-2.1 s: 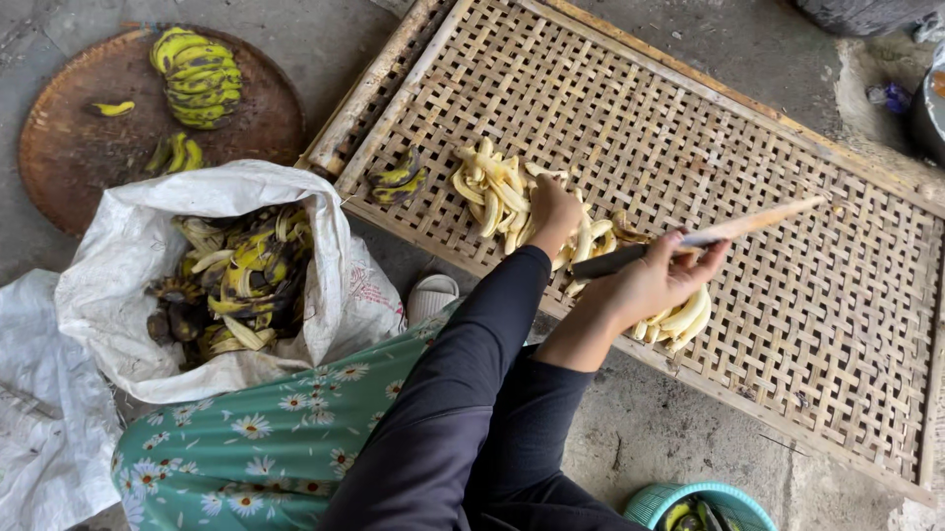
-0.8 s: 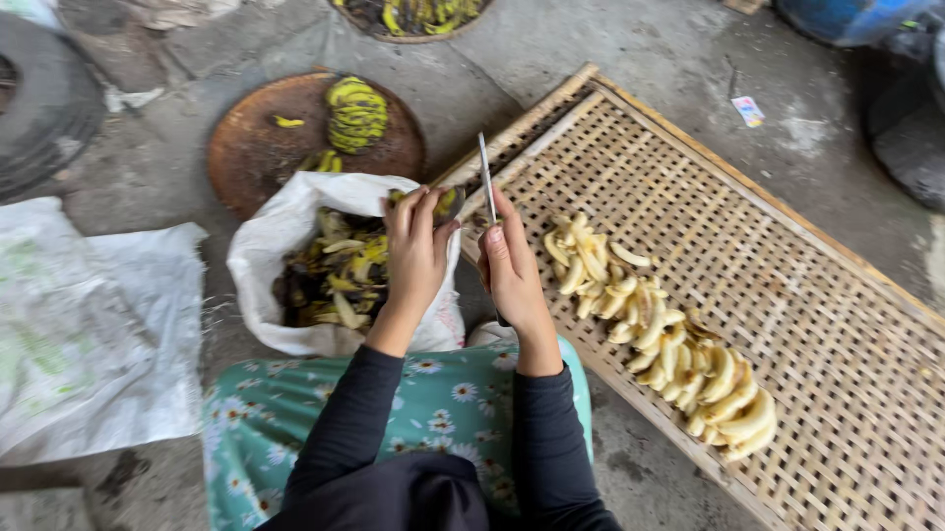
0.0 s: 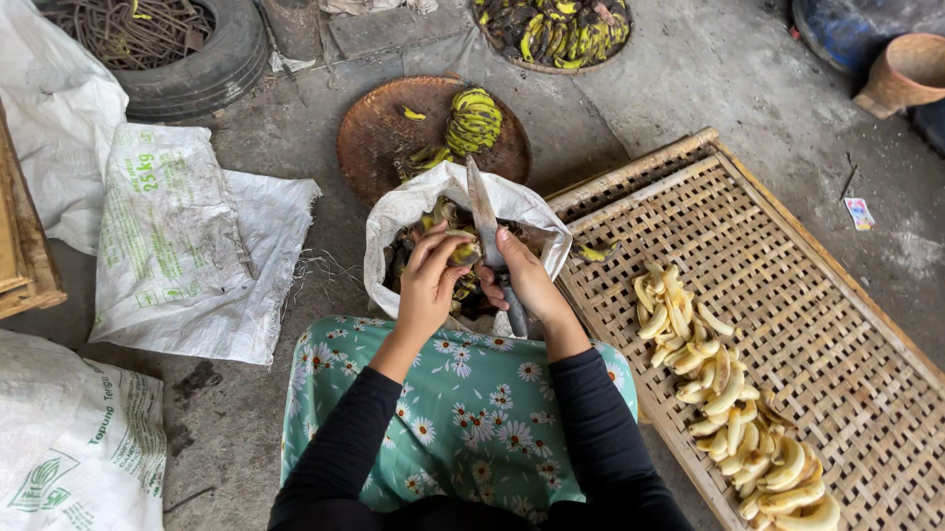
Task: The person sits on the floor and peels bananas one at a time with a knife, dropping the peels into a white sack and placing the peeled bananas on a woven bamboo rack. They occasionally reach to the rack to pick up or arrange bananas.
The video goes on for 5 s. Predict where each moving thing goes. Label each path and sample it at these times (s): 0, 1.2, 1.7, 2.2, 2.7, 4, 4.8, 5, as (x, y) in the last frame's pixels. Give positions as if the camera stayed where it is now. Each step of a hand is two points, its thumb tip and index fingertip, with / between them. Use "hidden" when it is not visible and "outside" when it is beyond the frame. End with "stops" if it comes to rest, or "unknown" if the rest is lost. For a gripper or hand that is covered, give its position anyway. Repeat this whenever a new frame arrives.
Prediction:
knife with dark handle: (492, 248) (497, 241) (510, 222) (503, 230) (427, 282) hidden (498, 301) (512, 293)
small yellow-green banana: (455, 246) (465, 261) (456, 281) (422, 249) (394, 233) (426, 263) (789, 327) (743, 375)
left hand: (461, 264)/(463, 237) (442, 242)/(465, 242) (465, 284)/(463, 240) (394, 225)/(410, 209) (353, 214)/(372, 191) (393, 238)/(419, 216) (794, 339)/(803, 315) (754, 367)/(745, 376)
right hand: (504, 231)/(486, 253) (474, 255)/(475, 250) (484, 233)/(484, 236) (483, 237)/(480, 218) (442, 296)/(428, 258) (444, 274)/(435, 237) (528, 274)/(532, 271) (531, 276)/(537, 274)

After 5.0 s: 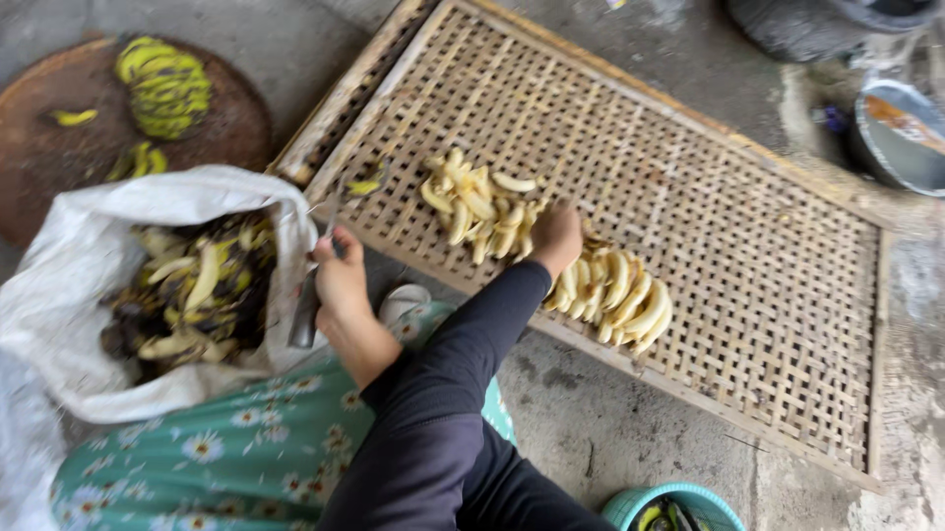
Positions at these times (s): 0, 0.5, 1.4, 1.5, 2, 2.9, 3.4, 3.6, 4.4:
knife with dark handle: (317, 265) (389, 251) (550, 217) (531, 208) (357, 187) (199, 214) (225, 243) (241, 218) (204, 240)
small dark-spotted banana: (365, 184) (365, 184) (367, 184) (368, 150) (264, 179) (116, 252) (104, 279) (65, 295) (146, 266)
left hand: (569, 200)/(568, 210) (605, 94)/(604, 112) (389, 183)/(373, 173) (390, 152)/(374, 156) (306, 202)/(284, 148) (180, 253)/(164, 227) (144, 275)/(103, 246) (40, 309)/(28, 271) (174, 268)/(156, 242)
right hand: (323, 238)/(333, 229) (398, 225)/(388, 218) (572, 220)/(561, 199) (554, 201)/(540, 182) (370, 181)/(356, 133) (211, 220)/(205, 227) (208, 213)/(214, 249) (222, 197)/(223, 213) (205, 274)/(210, 261)

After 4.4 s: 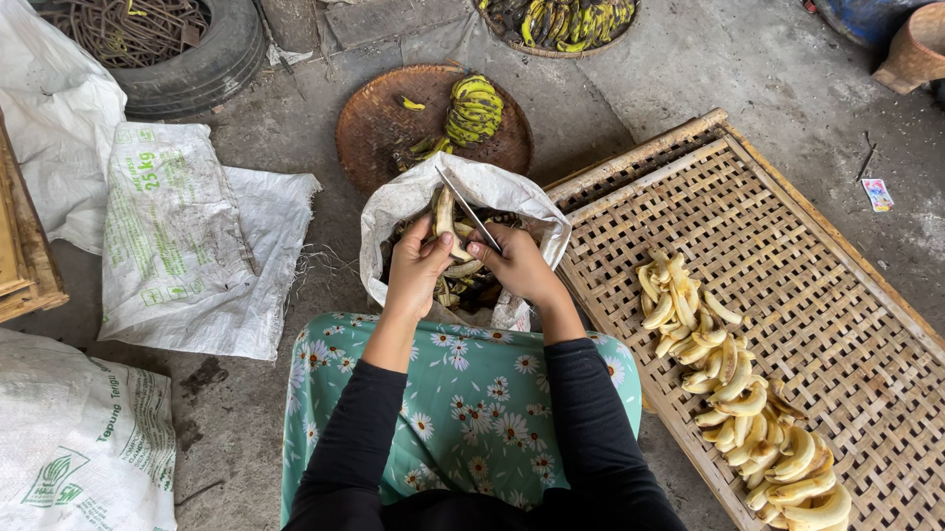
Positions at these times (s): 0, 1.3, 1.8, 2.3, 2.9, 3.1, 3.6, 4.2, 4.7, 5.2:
knife with dark handle: (481, 227) (516, 230) (512, 210) (549, 204) (430, 273) (433, 274) (428, 264) (454, 255) (475, 247) (829, 376)
small dark-spotted banana: (446, 224) (434, 223) (442, 236) (441, 281) (403, 227) (403, 225) (415, 236) (436, 250) (453, 245) (672, 279)
left hand: (451, 234)/(447, 212) (434, 220)/(438, 215) (451, 238)/(441, 216) (446, 259)/(457, 233) (378, 204)/(397, 193) (375, 198)/(397, 186) (375, 204)/(402, 204) (401, 217)/(426, 219) (416, 216)/(455, 199) (685, 255)/(678, 259)
right hand: (468, 249)/(472, 242) (514, 224)/(519, 216) (482, 225)/(483, 223) (515, 209)/(515, 204) (454, 289)/(439, 252) (451, 288)/(435, 253) (451, 280)/(436, 242) (456, 270)/(445, 233) (475, 263)/(471, 222) (799, 396)/(863, 385)

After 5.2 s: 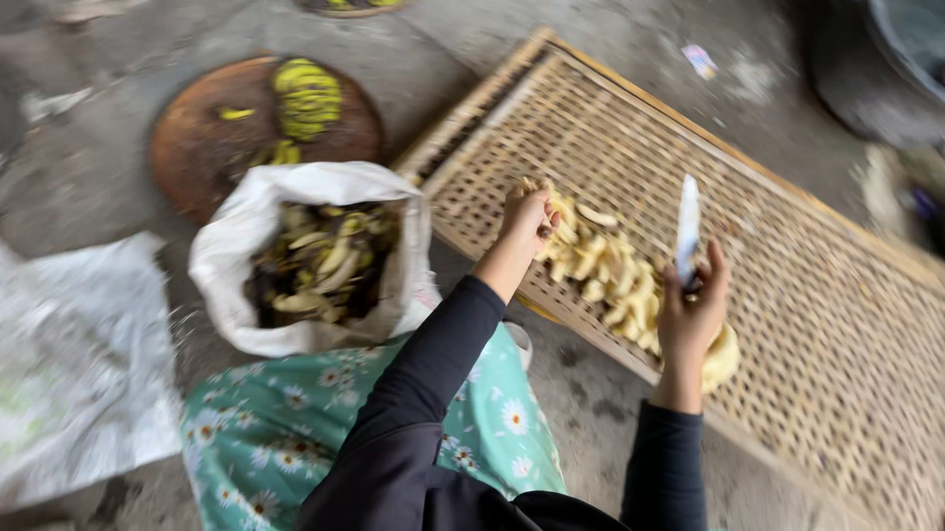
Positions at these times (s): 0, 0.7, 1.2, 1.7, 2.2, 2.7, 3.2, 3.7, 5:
knife with dark handle: (687, 243) outside outside outside outside (618, 283) (464, 212) (434, 197) (307, 223)
small dark-spotted banana: (540, 207) (623, 275) hidden hidden hidden hidden hidden hidden hidden
small bunch of green bananas: hidden outside outside outside outside (576, 302) (468, 185) (484, 195) (457, 192)
small green banana: hidden hidden hidden hidden hidden hidden (437, 182) (456, 179) (295, 231)
left hand: (548, 178)/(543, 184) (650, 279)/(649, 271) (628, 294)/(632, 282) (641, 269)/(642, 255) (638, 248)/(639, 231) (404, 175)/(393, 159) (184, 290)/(178, 282) (218, 313)/(214, 306) (298, 225)/(269, 198)
right hand: (670, 269)/(712, 241) outside outside outside outside (598, 306)/(597, 293) (477, 217)/(475, 200) (465, 221)/(455, 201) (334, 239)/(328, 191)

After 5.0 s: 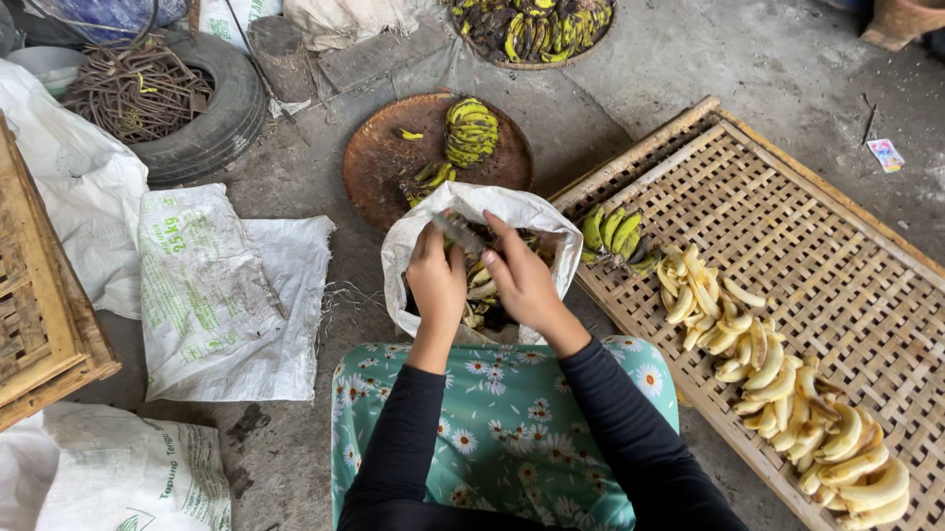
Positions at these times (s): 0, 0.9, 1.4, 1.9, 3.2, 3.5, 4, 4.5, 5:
knife with dark handle: (470, 239) (473, 237) (516, 248) (490, 241) (500, 250) (529, 222) (526, 214) (443, 285) (443, 281)
small green banana: (455, 243) (460, 253) (431, 234) (433, 251) (481, 277) (489, 275) (446, 281) (407, 246) (411, 249)
left hand: (458, 239)/(443, 211) (467, 255)/(459, 235) (432, 239)/(407, 229) (430, 244)/(407, 231) (466, 266)/(485, 261) (482, 281)/(473, 250) (417, 247)/(441, 248) (361, 235)/(383, 223) (359, 234)/(387, 225)
right hand: (488, 257)/(494, 215) (480, 256)/(491, 227) (526, 219)/(508, 239) (467, 261)/(476, 230) (482, 260)/(485, 261) (504, 229)/(501, 234) (520, 219)/(514, 206) (462, 297)/(443, 262) (464, 296)/(445, 261)

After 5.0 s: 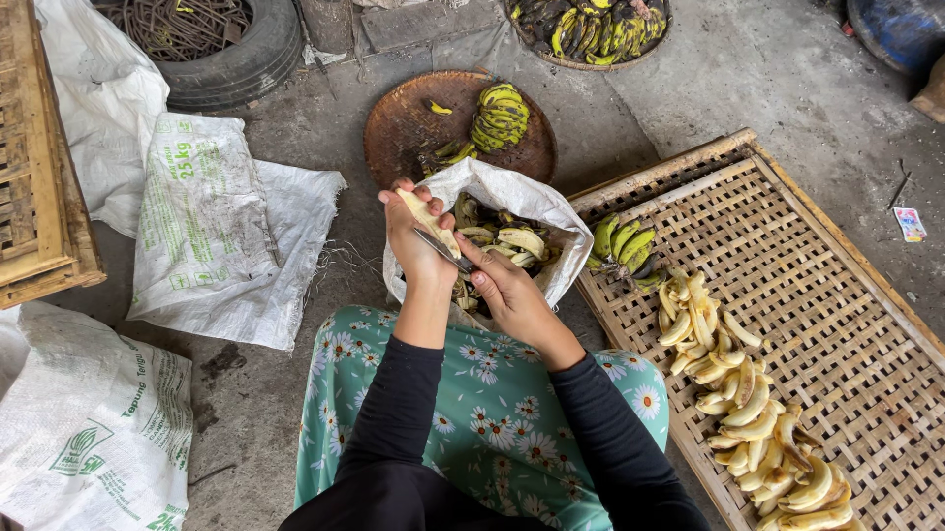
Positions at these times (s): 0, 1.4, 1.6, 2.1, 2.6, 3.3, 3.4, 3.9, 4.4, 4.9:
knife with dark handle: (453, 257) (659, 255) (735, 306) (765, 329) (789, 258) (516, 209) (511, 213) (534, 231) (509, 233) (539, 211)
small green banana: (427, 220) (637, 254) (716, 294) hidden hidden hidden hidden hidden hidden hidden
small green banana: (604, 236) (604, 236) (604, 236) (606, 231) (600, 239) (510, 227) (506, 231) (505, 230) (420, 202) (483, 239)
left hand: (378, 194)/(408, 191) (602, 200)/(653, 205) (681, 220)/(671, 225) (595, 245)/(582, 228) (648, 252)/(657, 246) (498, 221)/(498, 192) (495, 224)/(495, 194) (498, 231)/(497, 215) (424, 200)/(399, 177) (467, 231)/(484, 221)
right hand: (471, 276)/(460, 238) (639, 245)/(635, 242) (716, 292)/(712, 295) (742, 327)/(778, 342) (757, 264)/(795, 257) (523, 231)/(538, 193) (517, 235)/(531, 199) (547, 210)/(525, 230) (499, 228)/(512, 202) (538, 215)/(541, 208)

